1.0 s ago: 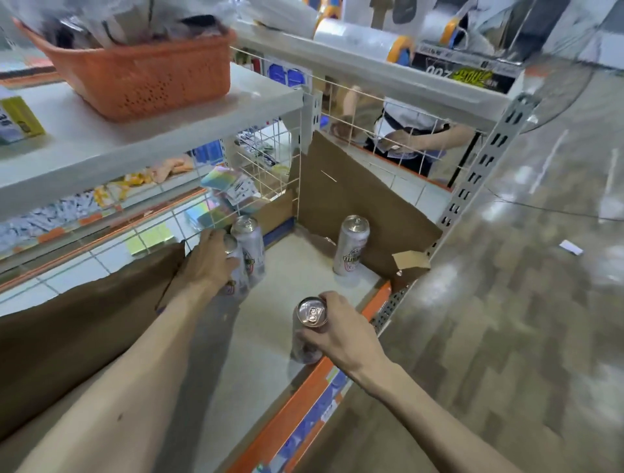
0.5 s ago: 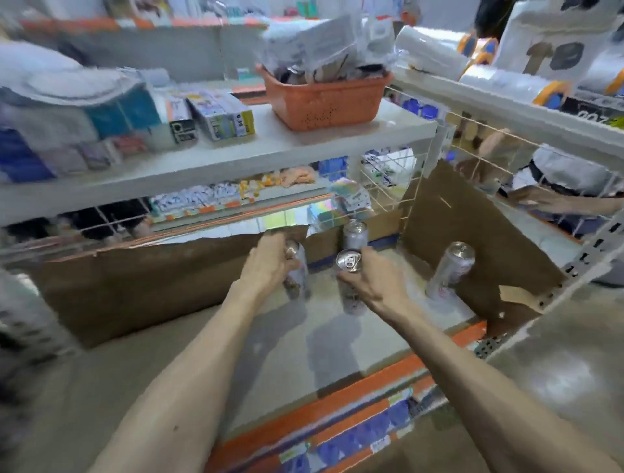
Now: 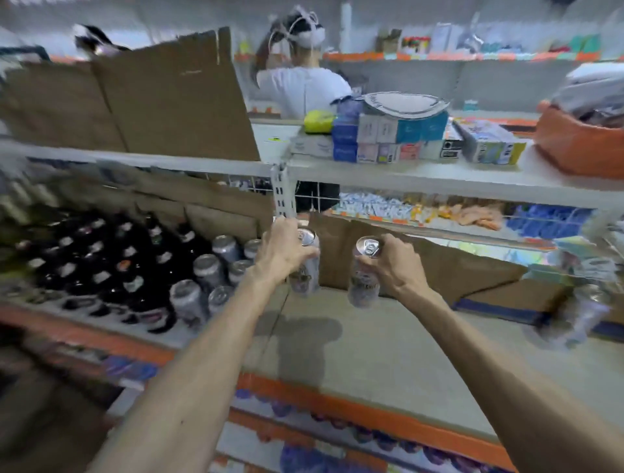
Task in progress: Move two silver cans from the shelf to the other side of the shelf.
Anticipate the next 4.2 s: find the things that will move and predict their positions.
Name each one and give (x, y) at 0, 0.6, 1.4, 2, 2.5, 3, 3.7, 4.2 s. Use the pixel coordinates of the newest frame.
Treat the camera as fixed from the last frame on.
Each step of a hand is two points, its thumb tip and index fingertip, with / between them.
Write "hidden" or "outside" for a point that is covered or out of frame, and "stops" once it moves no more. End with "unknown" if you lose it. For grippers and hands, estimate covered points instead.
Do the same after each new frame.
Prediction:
silver beer can: (305, 263) (282, 266) (296, 270) stops
silver beer can: (365, 272) (325, 275) (330, 277) (337, 277) (335, 277) stops
left hand: (320, 252)/(302, 233) (296, 256)/(282, 235) (311, 259)/(292, 249) (314, 260)/(294, 247) (307, 261)/(293, 256) (307, 261)/(294, 253) (305, 263)/(293, 254) (307, 264)/(290, 256)
right hand: (354, 257)/(375, 253) (318, 264)/(336, 259) (323, 268)/(335, 261) (330, 271)/(345, 261) (327, 271)/(346, 260) (327, 267)/(338, 257) (328, 274)/(340, 260) (341, 274)/(369, 263)

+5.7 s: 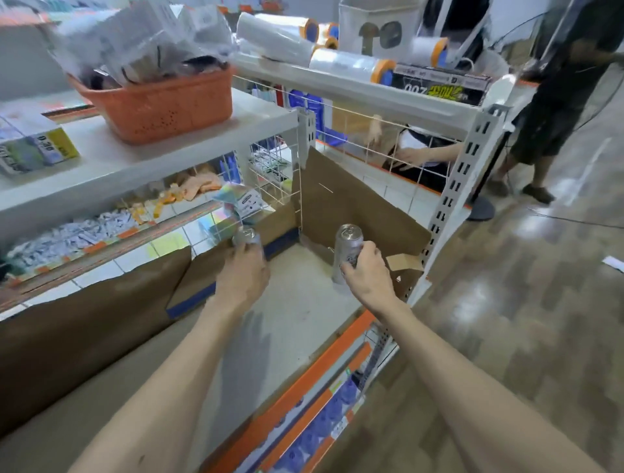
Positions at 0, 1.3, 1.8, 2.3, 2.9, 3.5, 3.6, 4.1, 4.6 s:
silver beer can: (249, 252) (177, 304) outside outside outside outside outside outside outside
silver beer can: (346, 254) (251, 281) outside outside outside outside outside outside outside
left hand: (263, 266)/(257, 253) (171, 298)/(151, 285) outside outside outside outside outside outside outside
right hand: (345, 263)/(358, 252) (230, 272)/(252, 254) outside outside outside outside outside outside outside

